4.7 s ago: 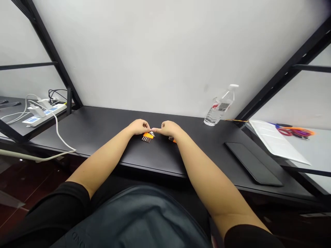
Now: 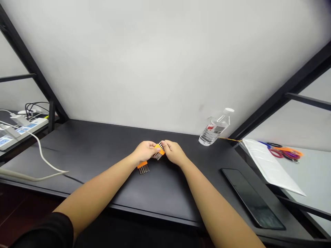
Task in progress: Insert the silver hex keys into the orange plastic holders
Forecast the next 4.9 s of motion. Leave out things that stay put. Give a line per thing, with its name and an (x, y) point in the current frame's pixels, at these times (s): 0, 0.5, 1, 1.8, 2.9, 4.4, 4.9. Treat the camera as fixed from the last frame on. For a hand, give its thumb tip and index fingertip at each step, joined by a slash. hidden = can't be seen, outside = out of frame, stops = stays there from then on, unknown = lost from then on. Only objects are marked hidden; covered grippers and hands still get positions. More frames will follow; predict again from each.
orange plastic hex key holder: (160, 149) (157, 153) (150, 146) (150, 143) (152, 148) (142, 148) (142, 148)
bunch of silver hex keys: (144, 169) (144, 169) (144, 169) (144, 169) (144, 169) (145, 168) (152, 165)
bunch of silver hex keys: (158, 154) (163, 146) (165, 156) (159, 150) (162, 151) stops
left hand: (162, 148)/(160, 150) (160, 152)/(158, 153) (153, 146)/(151, 146) (153, 143)/(151, 143) (154, 147)/(153, 146) (149, 166)/(151, 157) (152, 173)/(146, 161)
right hand: (162, 142)/(164, 150) (170, 137)/(172, 148) (167, 144)/(172, 153) (161, 150)/(162, 150) (173, 149)/(179, 155) (154, 155)/(153, 153) (154, 160)/(154, 160)

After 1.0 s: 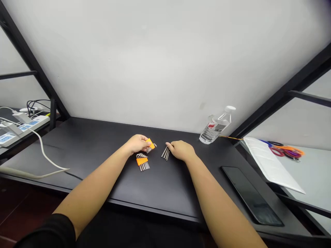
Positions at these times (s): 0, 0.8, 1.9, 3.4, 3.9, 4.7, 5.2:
orange plastic hex key holder: (142, 161) (142, 161) (142, 161) (149, 161) (149, 161) (155, 151) (148, 138)
orange plastic hex key holder: (151, 143) (151, 140) (153, 145) (143, 145) stops
bunch of silver hex keys: (144, 165) (144, 165) (144, 165) (146, 165) (153, 162) (161, 142) (152, 163)
bunch of silver hex keys: (166, 153) (160, 147) (163, 148) stops
left hand: (153, 144)/(152, 144) (154, 140)/(152, 140) (155, 144)/(154, 144) (149, 163)/(152, 154) (152, 170)/(147, 158) (158, 152)/(158, 152) (151, 138)/(150, 139)
right hand: (168, 142)/(173, 150) (162, 147)/(163, 147) (174, 146)/(180, 152) (155, 152)/(154, 150) (155, 157)/(155, 157) (167, 134)/(169, 144) (151, 151)/(158, 160)

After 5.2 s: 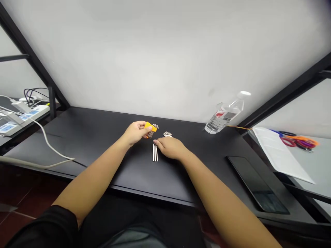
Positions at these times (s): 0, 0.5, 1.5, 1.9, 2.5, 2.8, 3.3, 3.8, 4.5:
orange plastic hex key holder: (151, 127) (151, 128) (154, 135) (152, 130) (151, 129) (150, 129) (149, 130) (150, 132) (148, 131)
left hand: (154, 126)/(153, 128) (155, 128)/(154, 129) (158, 135)/(156, 136) (156, 130)/(154, 132) (154, 129)/(153, 130) (153, 129)/(153, 130) (153, 130)/(152, 131) stops
right hand: (154, 141)/(160, 149) (159, 134)/(158, 136) (173, 120)/(176, 127) (161, 146)/(168, 150) (154, 149)/(170, 158) (159, 151)/(167, 155) (169, 158)/(168, 157) (169, 158)/(168, 158) (172, 155)/(173, 155)

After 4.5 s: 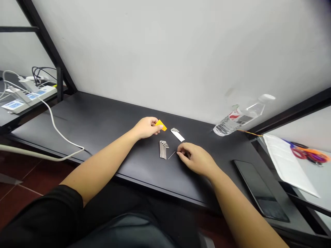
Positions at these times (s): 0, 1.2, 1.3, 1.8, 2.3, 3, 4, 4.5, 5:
orange plastic hex key holder: (161, 125) (157, 120) (156, 119) (157, 163) (149, 161) stops
orange plastic hex key holder: hidden (153, 128) (153, 128) (153, 128) (143, 128) (169, 155) (172, 158) stops
bunch of silver hex keys: (163, 149) (155, 143) (154, 141) (157, 141) (157, 141) (157, 141) (157, 141) (157, 141) (160, 140)
bunch of silver hex keys: (177, 134) (177, 134) (177, 134) (177, 133) (178, 133) (180, 133) (186, 132) (190, 131) (195, 130)
left hand: (163, 126)/(161, 127) (158, 120)/(158, 121) (157, 121)/(156, 123) (160, 159)/(148, 162) (138, 134)/(145, 130) (172, 174)/(171, 157) unknown
right hand: (180, 152)/(180, 152) (162, 147)/(157, 143) (162, 145)/(157, 141) (180, 131)/(181, 132) (178, 137)/(179, 135) (178, 136)/(178, 135) (172, 133)/(169, 132) (170, 137)/(167, 134) (162, 141)/(157, 139)

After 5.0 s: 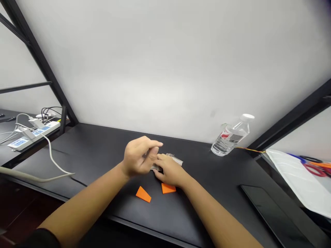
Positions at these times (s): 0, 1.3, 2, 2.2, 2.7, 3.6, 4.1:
orange plastic hex key holder: (168, 188) (168, 188) (163, 181) (164, 170) (158, 153) (161, 156) (162, 156)
bunch of silver hex keys: (155, 167) (152, 162) (145, 160) (145, 160) (145, 160) hidden hidden
bunch of silver hex keys: (174, 159) (168, 158) (165, 164) stops
left hand: (155, 149)/(163, 147) (154, 165)/(154, 159) (165, 185)/(163, 179) (167, 174)/(168, 171) (160, 155)/(162, 152) (163, 158)/(166, 155) (164, 158)/(166, 156)
right hand: (156, 169)/(151, 166) (172, 161)/(169, 158) (171, 163)/(172, 161) (171, 162)/(172, 162) (172, 152)/(169, 149) (172, 153)/(169, 152) (172, 154)/(169, 152)

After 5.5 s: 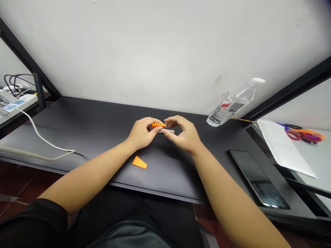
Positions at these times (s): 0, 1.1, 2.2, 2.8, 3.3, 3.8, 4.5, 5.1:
right hand: (163, 130)/(164, 122) (163, 128)/(162, 125) (169, 123)/(169, 122) (168, 124)/(168, 122) (168, 125)/(165, 116) (167, 137)/(170, 135) (167, 138)/(171, 133) (169, 138)/(171, 139)

